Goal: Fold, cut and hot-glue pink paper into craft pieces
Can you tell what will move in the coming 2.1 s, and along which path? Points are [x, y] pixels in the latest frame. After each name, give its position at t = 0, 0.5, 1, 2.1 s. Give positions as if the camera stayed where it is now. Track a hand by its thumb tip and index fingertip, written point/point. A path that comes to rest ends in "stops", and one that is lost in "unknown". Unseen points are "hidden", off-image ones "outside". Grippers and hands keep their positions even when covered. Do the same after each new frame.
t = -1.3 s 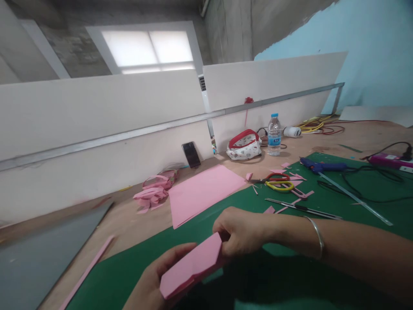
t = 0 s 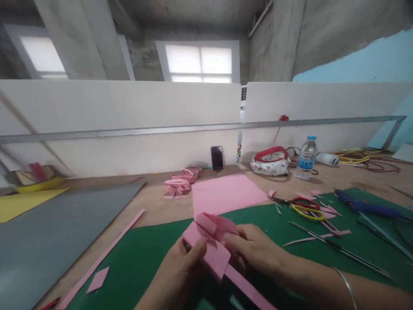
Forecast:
folded pink paper craft piece: [210, 244] [200, 246] [207, 243] [205, 241]
long pink paper strip: [248, 288] [242, 287] [283, 277] [178, 205]
left hand: [212, 234]/[215, 228] [207, 232]/[208, 236] [216, 259]/[215, 231] [212, 266]/[214, 246]
right hand: [223, 237]/[228, 251] [224, 262]/[219, 267] [220, 258]/[220, 254] [212, 276]/[210, 251]

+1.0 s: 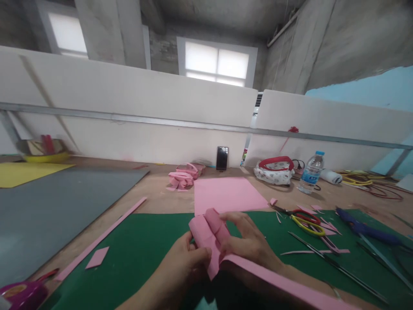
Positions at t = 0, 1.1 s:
long pink paper strip: [284, 283] [185, 197]
left hand: [218, 255]/[218, 229] [212, 261]/[215, 243]
right hand: [221, 256]/[221, 251] [212, 271]/[210, 247]

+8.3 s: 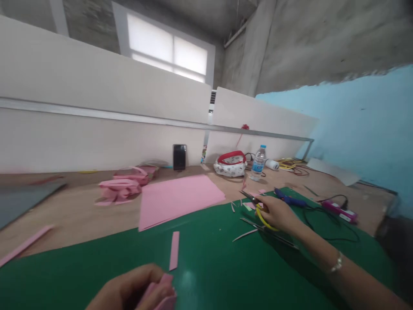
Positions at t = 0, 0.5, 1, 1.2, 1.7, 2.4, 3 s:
folded pink paper craft piece: hidden hidden outside outside [178, 276] [179, 270] [172, 292]
long pink paper strip: hidden hidden hidden hidden [179, 272] [185, 269] [163, 268]
red and yellow handled scissors: [259, 208] [258, 220] [264, 221] stops
right hand: [259, 209]/[254, 201] [253, 213]/[248, 217] outside outside [214, 241]/[203, 242] [186, 262]/[189, 225] [161, 288]/[171, 270]

